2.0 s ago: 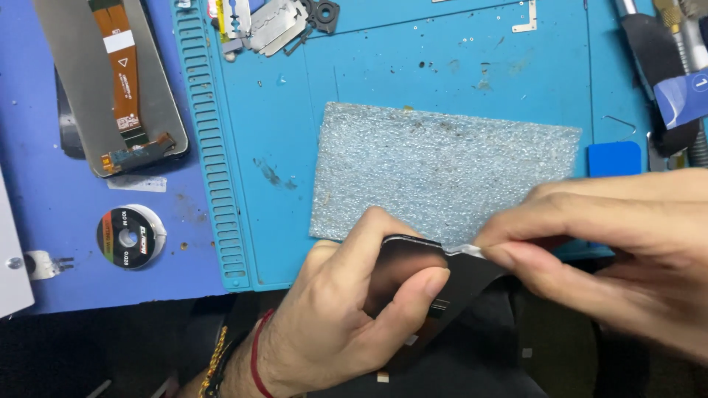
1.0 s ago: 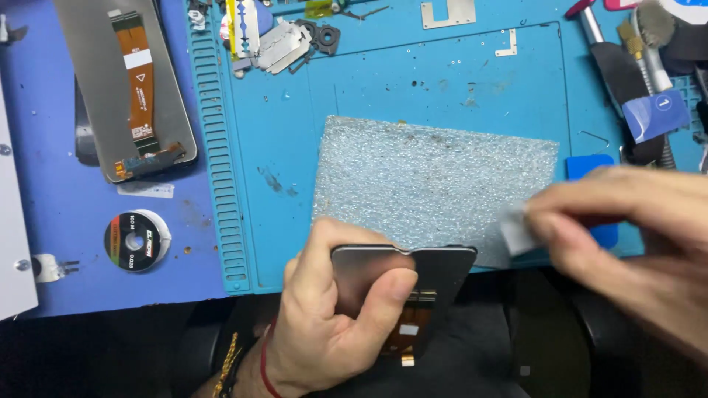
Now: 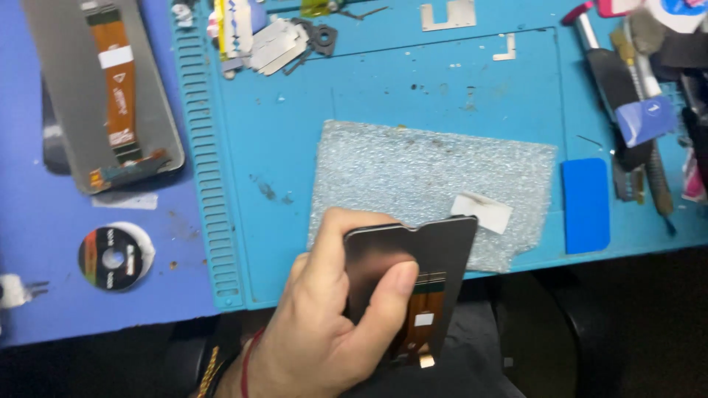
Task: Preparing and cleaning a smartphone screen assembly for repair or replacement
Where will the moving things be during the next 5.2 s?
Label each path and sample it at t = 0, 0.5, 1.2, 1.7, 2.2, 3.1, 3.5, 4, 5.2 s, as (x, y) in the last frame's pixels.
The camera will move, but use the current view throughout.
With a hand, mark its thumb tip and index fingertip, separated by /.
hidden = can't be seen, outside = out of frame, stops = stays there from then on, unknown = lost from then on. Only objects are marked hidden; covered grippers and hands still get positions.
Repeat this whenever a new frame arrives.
black smartphone screen assembly with orange flex cable: (409, 285) (397, 292) (402, 309) (376, 302) (381, 302) (386, 277) (384, 281) (386, 273) (392, 273)
black curved-tip tweezers: hidden (694, 177) (704, 162) (660, 185) (606, 216) (569, 243) (564, 244) (556, 246) (568, 254)
left hand: (407, 270)/(393, 234) (411, 284)/(375, 268) (423, 296)/(457, 243) (393, 296)/(435, 253) (404, 292)/(434, 259) (402, 276)/(432, 230) (401, 278)/(428, 232) (401, 272)/(429, 231) (407, 275)/(428, 231)

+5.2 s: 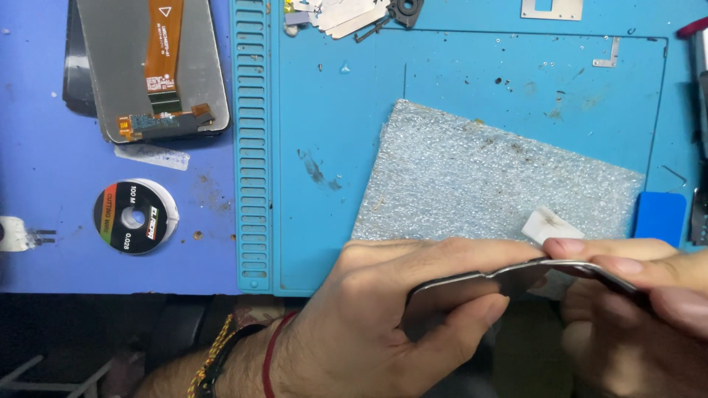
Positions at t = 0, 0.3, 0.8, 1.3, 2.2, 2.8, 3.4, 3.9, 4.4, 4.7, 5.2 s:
black smartphone screen assembly with orange flex cable: (476, 293) (475, 291) (475, 292) (475, 288) (479, 296) (469, 295) (472, 297) (505, 321) (488, 319) (494, 320) (500, 322)
black curved-tip tweezers: (636, 291) (638, 290) (638, 289) (619, 285) (648, 276) (624, 285) (636, 288) (698, 263) outside (706, 324) outside
left hand: (496, 299)/(530, 253) (497, 297)/(528, 252) (499, 300)/(529, 252) (495, 295)/(524, 250) (501, 301)/(532, 259) (496, 302)/(524, 256) (499, 303)/(525, 260) (531, 335)/(566, 296) (524, 333)/(561, 284) (528, 332)/(565, 280) (533, 325)/(562, 274)
right hand: (645, 311)/(619, 273) (629, 313)/(672, 297) (632, 304)/(667, 291) (609, 304)/(604, 260) (672, 278)/(630, 260) (649, 313)/(626, 265) (689, 291)/(614, 262) outside (663, 295)/(646, 309) (647, 288)/(634, 293) (644, 278)/(656, 307)

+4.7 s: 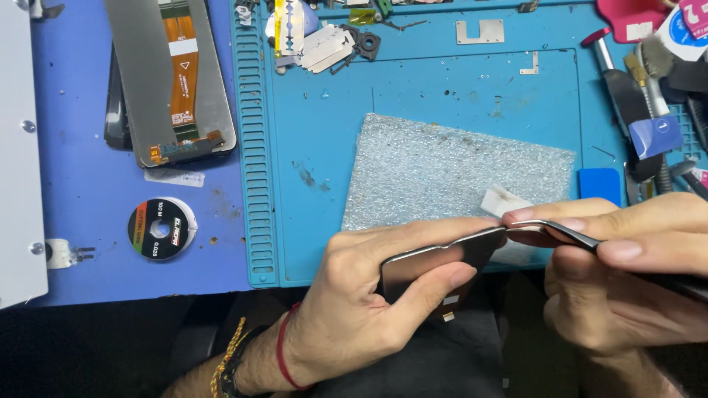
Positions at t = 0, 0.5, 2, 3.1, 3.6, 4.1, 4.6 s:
black curved-tip tweezers: (614, 254) (615, 252) (583, 254) (585, 249) (590, 256) (582, 247) (546, 265)
left hand: (468, 267)/(488, 222) (474, 264)/(488, 221) (467, 259)/(480, 218) (464, 258)/(477, 216) (458, 258)/(465, 220) (458, 269)/(470, 245) (457, 268)/(463, 249)
right hand: (567, 233)/(564, 242) (562, 224)/(576, 247) (548, 240)/(534, 229) (556, 236)/(535, 226) (608, 284)/(572, 238) (561, 262)/(567, 238) (529, 267)/(522, 248)

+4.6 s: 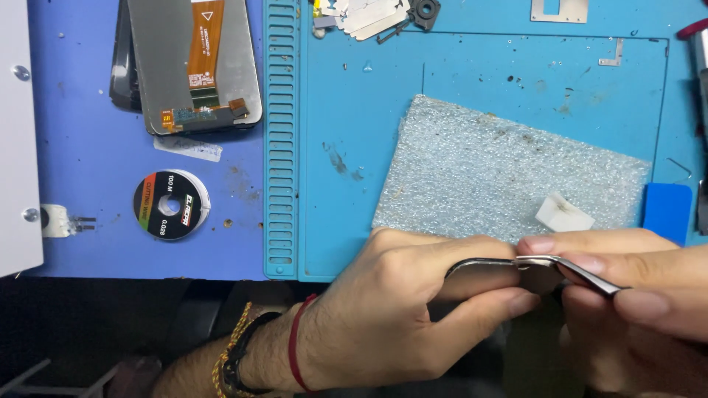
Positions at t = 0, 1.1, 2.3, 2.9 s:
black smartphone screen assembly with orange flex cable: (492, 279) (481, 282) (505, 313) (503, 310)
black curved-tip tweezers: (617, 294) (601, 313) outside hidden
left hand: (530, 295)/(537, 272) (510, 297)/(510, 293) (538, 316)/(530, 298) (538, 315)/(532, 295)
right hand: (593, 293)/(588, 271) (594, 336)/(538, 275) (707, 235)/(692, 232) (575, 226)/(586, 172)

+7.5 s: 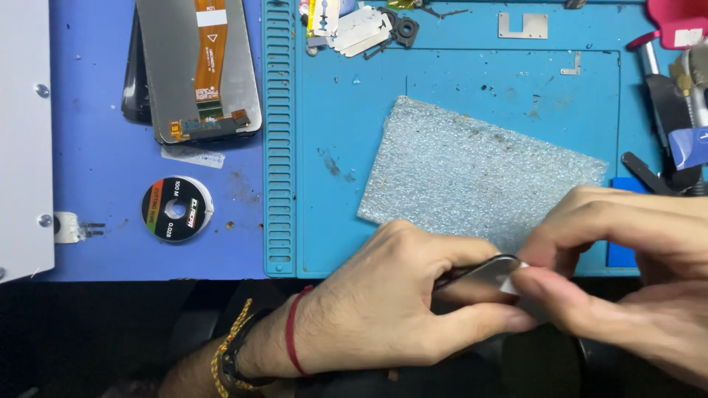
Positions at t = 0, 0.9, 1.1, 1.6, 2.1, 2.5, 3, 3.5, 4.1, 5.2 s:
black smartphone screen assembly with orange flex cable: (476, 282) (486, 199) (476, 194) (485, 190) (479, 189) (485, 194) (482, 193) (481, 193) (485, 193) (481, 199)
small white cleaning wipe: (513, 280) (576, 220) (586, 219) (586, 214) (589, 200) (596, 216) (602, 208) (609, 207) (600, 216) (593, 209)
left hand: (523, 319)/(504, 281) (507, 206)/(490, 148) (556, 211)/(536, 144) (561, 223)/(541, 141) (576, 234)/(529, 165) (576, 231)/(529, 164) (576, 235)/(531, 165) (571, 237)/(534, 163) (571, 238)/(531, 161) (571, 230)/(525, 171)
right hand: (531, 275)/(539, 271) (581, 217)/(601, 206) (599, 215)/(608, 199) (606, 208)/(599, 196) (609, 204)/(600, 181) (616, 206)/(597, 192) (623, 204)/(607, 186) (612, 182)/(598, 180) (617, 209)/(600, 198) outside

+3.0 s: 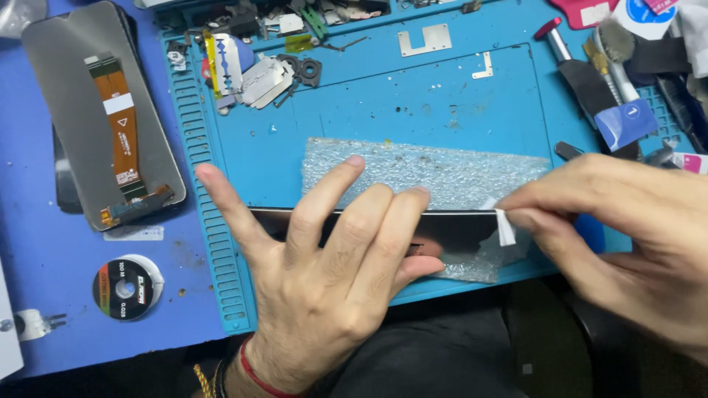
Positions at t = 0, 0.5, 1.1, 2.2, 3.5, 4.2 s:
black curved-tip tweezers: (575, 154) (575, 154) (575, 154) (575, 154) (680, 210) (595, 224)
left hand: (463, 264)/(422, 192) (461, 265)/(423, 190) (446, 274)/(418, 190) (469, 254)/(422, 197) (454, 262)/(422, 188) (443, 248)/(427, 183)
right hand: (518, 215)/(502, 199) (495, 199)/(485, 198) (519, 219)/(505, 208) outside (704, 218)/(654, 192) (596, 240)/(633, 218)

